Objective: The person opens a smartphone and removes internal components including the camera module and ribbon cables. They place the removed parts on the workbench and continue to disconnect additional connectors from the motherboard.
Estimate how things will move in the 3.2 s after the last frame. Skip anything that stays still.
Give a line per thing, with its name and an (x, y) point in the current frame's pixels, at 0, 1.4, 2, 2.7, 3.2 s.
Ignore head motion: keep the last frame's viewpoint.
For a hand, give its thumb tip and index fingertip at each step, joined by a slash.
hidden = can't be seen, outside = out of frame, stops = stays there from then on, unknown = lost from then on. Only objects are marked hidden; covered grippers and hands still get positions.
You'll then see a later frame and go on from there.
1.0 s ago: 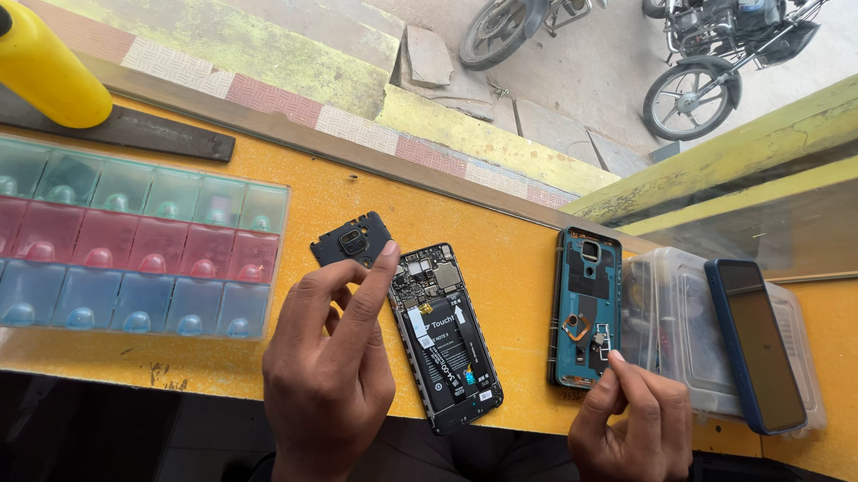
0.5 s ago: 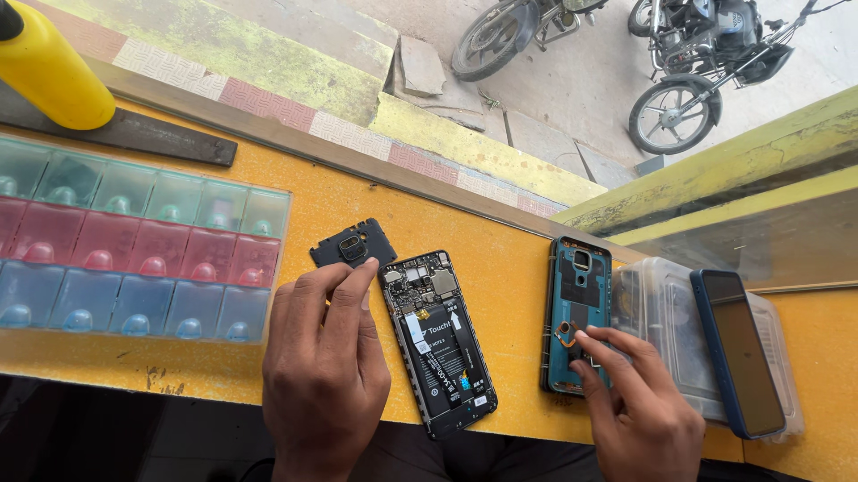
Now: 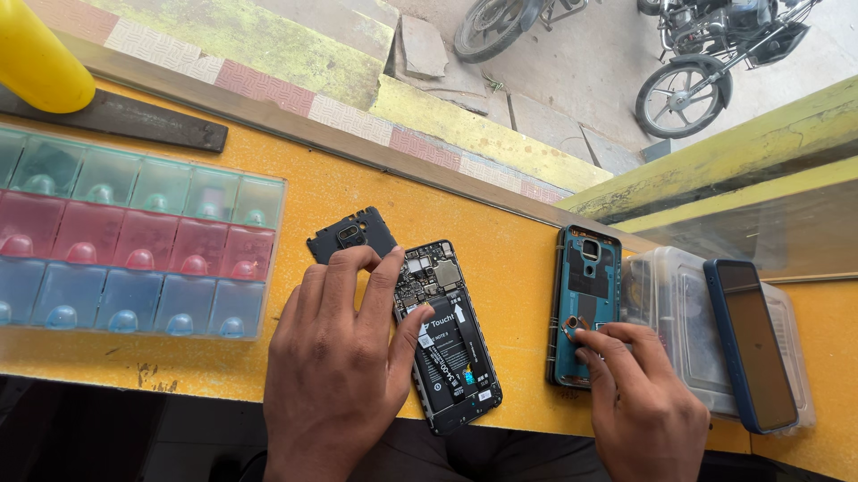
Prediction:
small camera module with ribbon cable: (574, 328) hidden hidden hidden (428, 257)
right hand: (586, 356)/(584, 334) (449, 262)/(429, 252) (463, 249)/(454, 240) (454, 257)/(440, 244) (445, 262)/(434, 248)

